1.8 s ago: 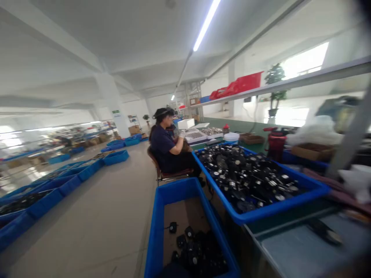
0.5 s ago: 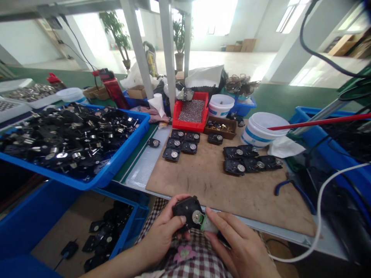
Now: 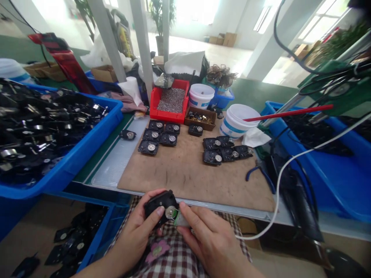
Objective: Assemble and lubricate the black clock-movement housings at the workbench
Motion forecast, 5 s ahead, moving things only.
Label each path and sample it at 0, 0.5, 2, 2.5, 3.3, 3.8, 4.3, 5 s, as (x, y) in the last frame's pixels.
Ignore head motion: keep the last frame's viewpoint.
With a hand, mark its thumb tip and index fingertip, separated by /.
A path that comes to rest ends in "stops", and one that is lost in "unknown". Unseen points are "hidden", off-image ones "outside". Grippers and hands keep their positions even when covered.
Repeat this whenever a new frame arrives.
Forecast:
black square gear housing: (158, 205) (158, 204) (160, 202) (157, 199) (125, 204) (100, 208) (81, 196) (87, 195)
black cover plate with silver motor: (167, 209) (167, 208) (170, 207) (168, 201) (143, 201) (124, 200) (114, 150) (116, 146)
green-tipped test plug with white cord: (182, 219) (182, 218) (184, 216) (197, 195) (191, 183) stops
right hand: (185, 226)/(178, 206) (185, 223)/(180, 204) (186, 213)/(185, 228) (193, 195)/(189, 197) unknown

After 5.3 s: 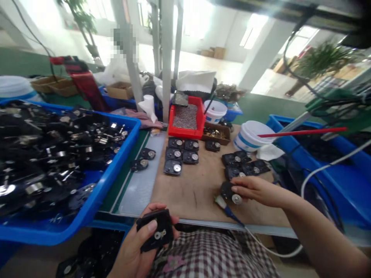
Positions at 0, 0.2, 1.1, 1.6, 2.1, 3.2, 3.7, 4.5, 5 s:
black square gear housing: (155, 229) (182, 228) (225, 246) (224, 248) (228, 254) (221, 242) (224, 247) (231, 259) (213, 245)
black cover plate with silver motor: (231, 194) (243, 200) (234, 248) (232, 251) (239, 261) (227, 246) (232, 253) (244, 266) (220, 242)
green-tipped test plug with white cord: (222, 203) (222, 203) (222, 203) (222, 203) (222, 203) (222, 203) (222, 203) (222, 203) (229, 211)
left hand: (158, 218)/(163, 208) (176, 215)/(184, 211) (216, 227)/(224, 228) (228, 240)/(224, 231) (232, 268)/(227, 236) (220, 251)/(221, 234) unknown
right hand: (229, 187)/(234, 197) (249, 194)/(245, 195) (238, 261)/(235, 254) (235, 262)/(231, 257) (244, 257)/(238, 249) (228, 245)/(225, 228) unknown

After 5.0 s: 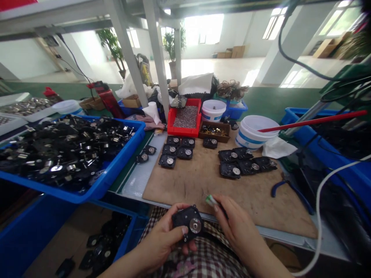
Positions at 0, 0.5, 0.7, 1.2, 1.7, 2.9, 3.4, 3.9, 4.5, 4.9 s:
black square gear housing: (185, 224) (184, 221) (184, 221) (190, 224) (185, 217) (185, 217) (183, 218) (180, 214) (183, 212) (183, 212)
black cover plate with silver motor: (192, 223) (192, 222) (192, 223) (198, 228) (193, 218) (193, 219) (191, 220) (189, 217) (191, 215) (191, 215)
green-tipped test plug with white cord: (212, 202) (206, 232) (206, 233) (211, 222) (214, 220) (208, 229) (206, 230) (203, 226) stops
left hand: (190, 228)/(188, 208) (190, 226)/(188, 206) (189, 226)/(188, 206) (196, 233)/(194, 211) (188, 219)/(188, 203) (187, 221)/(189, 204) (184, 214)/(187, 204) (185, 211)/(184, 201) (187, 214)/(186, 200) (187, 215)/(187, 201)
right hand: (216, 207)/(209, 201) (209, 239)/(203, 222) (210, 240)/(203, 222) (201, 235)/(201, 225) (214, 228)/(209, 210) (211, 235)/(205, 219) (208, 236)/(202, 219) (208, 232)/(201, 216) (207, 222)/(200, 229) (204, 222)/(201, 233)

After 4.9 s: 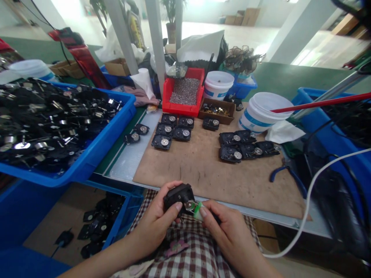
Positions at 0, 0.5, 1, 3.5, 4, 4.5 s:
black square gear housing: (177, 198) (178, 198) (178, 200) hidden (175, 218) (180, 213)
black cover plate with silver motor: (186, 202) (188, 202) (186, 201) hidden (182, 221) (209, 190)
green-tipped test plug with white cord: (201, 212) (200, 211) (209, 208) (207, 183) stops
right hand: (201, 209)/(196, 219) (201, 208)/(197, 217) (210, 206)/(197, 202) unknown

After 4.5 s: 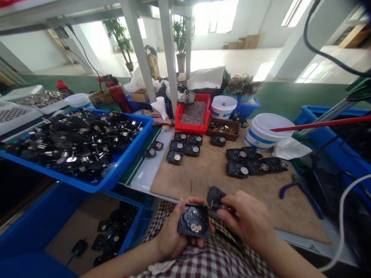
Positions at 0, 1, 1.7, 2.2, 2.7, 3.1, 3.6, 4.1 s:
black square gear housing: (194, 220) (209, 167) (209, 154) (205, 152) (205, 153) (207, 154) (208, 155) (208, 157)
black cover plate with silver motor: (217, 199) hidden hidden (236, 193) stops
small brass gear: hidden hidden hidden hidden (224, 133) (227, 158) (213, 163) (212, 165)
left hand: (183, 197)/(201, 206) (217, 165)/(215, 163) (203, 147)/(212, 148) (199, 143)/(211, 145) (198, 144)/(213, 146) (201, 145)/(214, 147) (206, 148)/(215, 148) (206, 150)/(216, 152)
right hand: (221, 213)/(222, 208) (218, 177)/(216, 180) (225, 101)/(228, 99) (223, 129)/(225, 127) (225, 131)/(228, 132) (225, 158)/(224, 159) (216, 164)/(211, 166) (217, 166)/(216, 168)

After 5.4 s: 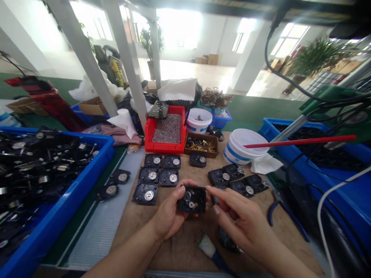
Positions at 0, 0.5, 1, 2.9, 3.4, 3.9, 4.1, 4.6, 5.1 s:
black square gear housing: (192, 199) (194, 195) (195, 202) (194, 197) (196, 197) (194, 193) (195, 192) (206, 235) outside
black cover plate with silver motor: (229, 242) (229, 242) (229, 242) (229, 242) (229, 242) (229, 242) (230, 237) (230, 234) outside
long red-handled brush: (300, 141) (300, 141) (297, 139) hidden hidden (305, 150) stops
left hand: (185, 186)/(194, 186) (189, 192)/(194, 181) (194, 207)/(202, 193) (185, 193)/(198, 188) (189, 197)/(196, 177) (195, 203)/(196, 177) (197, 207)/(193, 175) (195, 227)/(200, 203) outside
right hand: (215, 209)/(201, 195) (257, 171)/(253, 170) (268, 135)/(270, 141) unknown

